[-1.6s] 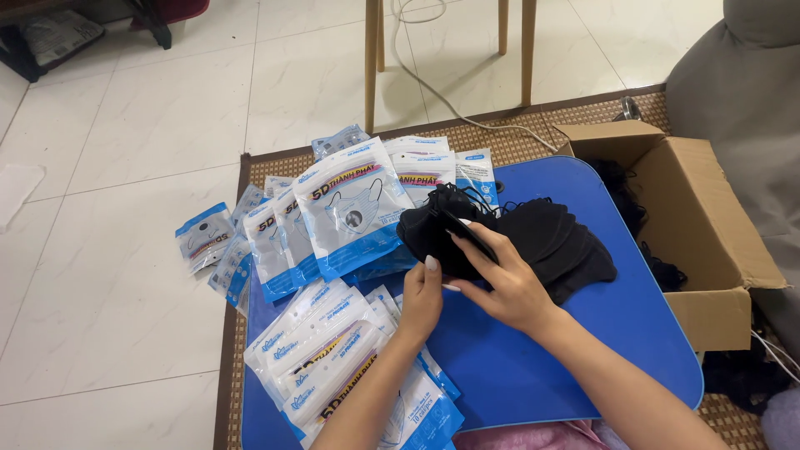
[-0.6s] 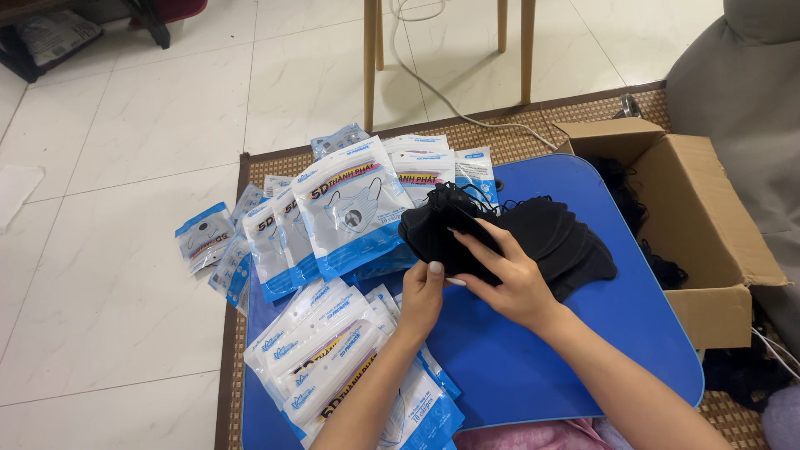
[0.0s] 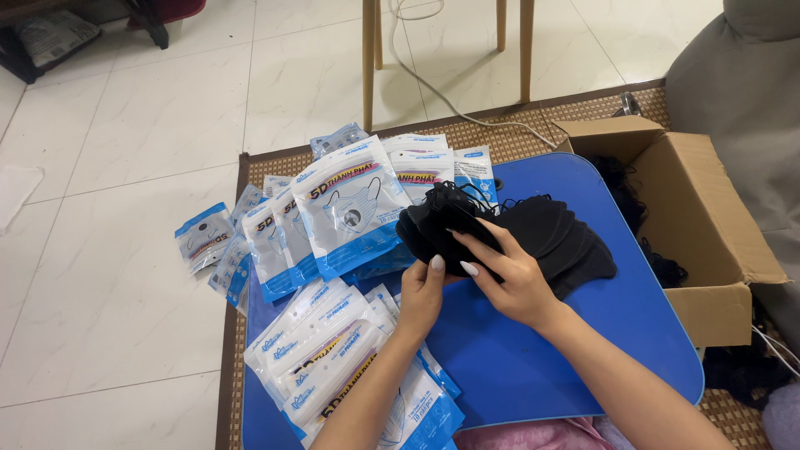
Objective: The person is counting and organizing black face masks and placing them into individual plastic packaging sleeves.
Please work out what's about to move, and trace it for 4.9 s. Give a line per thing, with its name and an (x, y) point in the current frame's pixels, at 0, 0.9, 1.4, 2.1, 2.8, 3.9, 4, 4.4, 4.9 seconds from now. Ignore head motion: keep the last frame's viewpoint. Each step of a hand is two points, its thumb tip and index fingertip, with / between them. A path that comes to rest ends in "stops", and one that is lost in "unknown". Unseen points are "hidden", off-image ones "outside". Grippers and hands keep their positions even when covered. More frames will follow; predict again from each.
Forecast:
stack of black face masks: (448, 231) (461, 235) (451, 232) (460, 233) (459, 231) (470, 228) (465, 230) stops
left hand: (438, 257)/(453, 245) (440, 255)/(450, 292) (445, 249)/(465, 279) (456, 258)/(473, 278) (441, 247)/(459, 274) (432, 250)/(451, 266) (437, 247)/(458, 260) (442, 262)/(448, 231) (445, 253)/(445, 224)
right hand: (468, 261)/(457, 233) (589, 210)/(630, 185) (459, 270)/(456, 236) (464, 261)/(463, 226) (498, 233)/(479, 216) (552, 211)/(543, 192) (518, 220)/(500, 215) (458, 266)/(461, 238) (466, 259)/(461, 236)

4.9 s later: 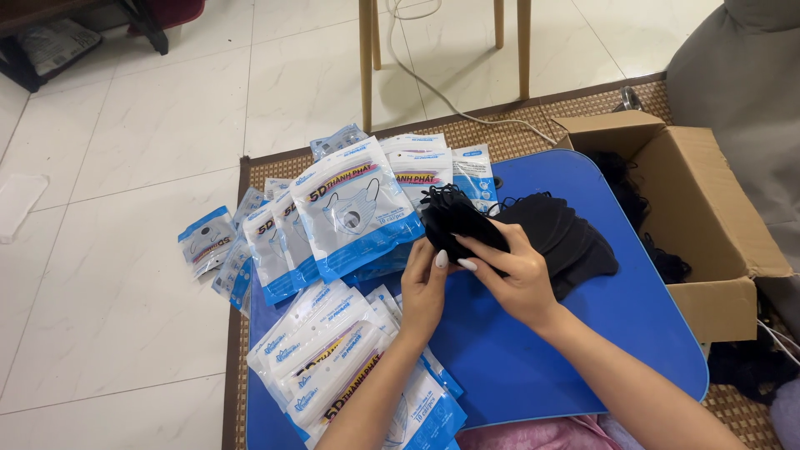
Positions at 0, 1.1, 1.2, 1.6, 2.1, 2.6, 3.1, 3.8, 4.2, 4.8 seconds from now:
stack of black face masks: (459, 231) (458, 236) (450, 237) (454, 238) (707, 154) (435, 220) (429, 235) (456, 242) (457, 233) (455, 252)
left hand: (443, 252)/(443, 223) (439, 250)/(451, 239) (433, 256)/(453, 251) (426, 257)/(453, 253) (469, 216)/(440, 198) (413, 236)/(421, 220) (415, 249)/(413, 226) (387, 236)/(409, 208) (440, 243)/(433, 225) (456, 254)/(450, 232)
right hand: (464, 258)/(459, 234) (482, 237)/(471, 226) (454, 267)/(450, 242) (466, 258)/(461, 239) (718, 177)/outside (446, 290)/(442, 248) (459, 270)/(462, 231) (455, 274)/(458, 269) (468, 266)/(481, 232) (462, 273)/(456, 243)

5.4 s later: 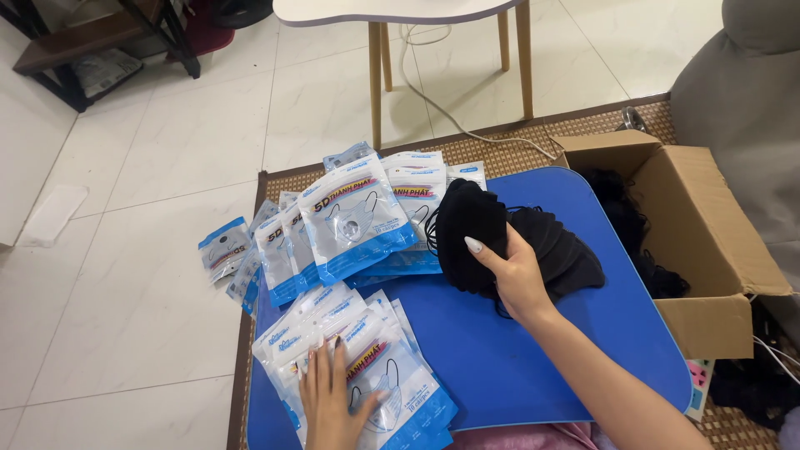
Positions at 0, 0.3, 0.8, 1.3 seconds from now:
stack of black face masks: (470, 235) (471, 234) (478, 233) (501, 222)
white and blue plastic mask sleeve: (379, 385) (376, 379) (374, 361) (371, 199)
left hand: (387, 392)/(340, 345) (353, 372)/(332, 340) (297, 375)/(288, 367) (379, 256)/(382, 261)
right hand: (472, 246)/(471, 219) (475, 241)/(472, 217) (481, 240)/(478, 217) (503, 227)/(503, 209)

